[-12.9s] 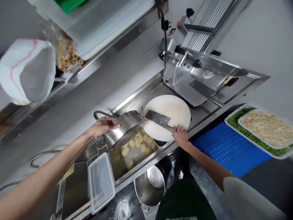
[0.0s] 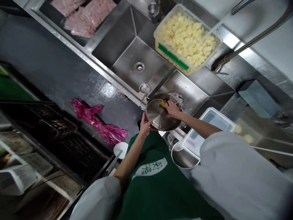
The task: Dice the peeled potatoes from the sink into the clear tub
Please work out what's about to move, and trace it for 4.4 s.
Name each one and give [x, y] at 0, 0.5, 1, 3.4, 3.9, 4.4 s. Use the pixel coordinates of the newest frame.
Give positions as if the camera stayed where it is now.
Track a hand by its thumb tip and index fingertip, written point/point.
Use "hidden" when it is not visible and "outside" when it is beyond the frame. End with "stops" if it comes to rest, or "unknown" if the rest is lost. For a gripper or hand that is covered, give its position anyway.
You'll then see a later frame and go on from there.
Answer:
two-handled steel pot: [163, 112] [165, 113] [166, 111] [189, 90] [216, 93] [201, 94]
yellow and green sponge: [163, 104] [149, 111] hidden [171, 114] [175, 114] [180, 115]
left hand: [155, 121]/[145, 112] [154, 123]/[145, 114] [156, 122]/[144, 113] [173, 101]/[178, 79] [189, 107]/[207, 88] [190, 119]/[212, 97]
right hand: [167, 108]/[164, 103] [152, 115]/[149, 112] unknown

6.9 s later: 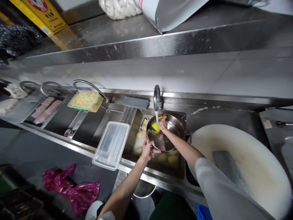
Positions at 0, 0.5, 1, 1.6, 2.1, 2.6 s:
two-handled steel pot: [165, 133] [164, 133] [152, 135] [149, 135] [149, 137] [146, 133]
yellow and green sponge: [156, 126] [156, 131] [157, 135] [164, 128] [171, 121] [216, 120]
left hand: [155, 144]/[151, 135] [154, 145]/[147, 135] [145, 147]/[136, 136] [140, 147]/[132, 137] [141, 148]/[134, 140] [134, 149]/[134, 141]

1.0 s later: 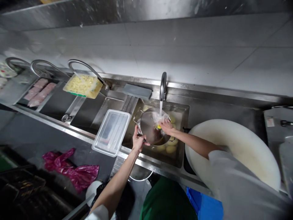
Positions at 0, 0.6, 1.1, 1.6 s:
two-handled steel pot: [154, 126] [151, 126] [150, 128] [148, 123]
yellow and green sponge: [159, 126] [168, 120] [176, 114] [223, 115]
left hand: [146, 137]/[138, 126] [142, 137]/[133, 127] [142, 138]/[135, 130] [136, 139]/[135, 131]

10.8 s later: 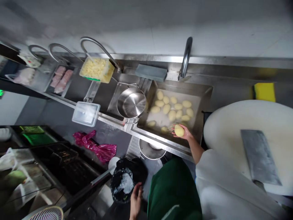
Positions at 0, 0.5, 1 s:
whole peeled potato: [179, 130] [176, 136] hidden
left hand: [144, 187]/[144, 185] [174, 144]/[168, 134] unknown
right hand: [178, 125]/[175, 127] [178, 127]/[174, 128] [246, 181]/[243, 164]

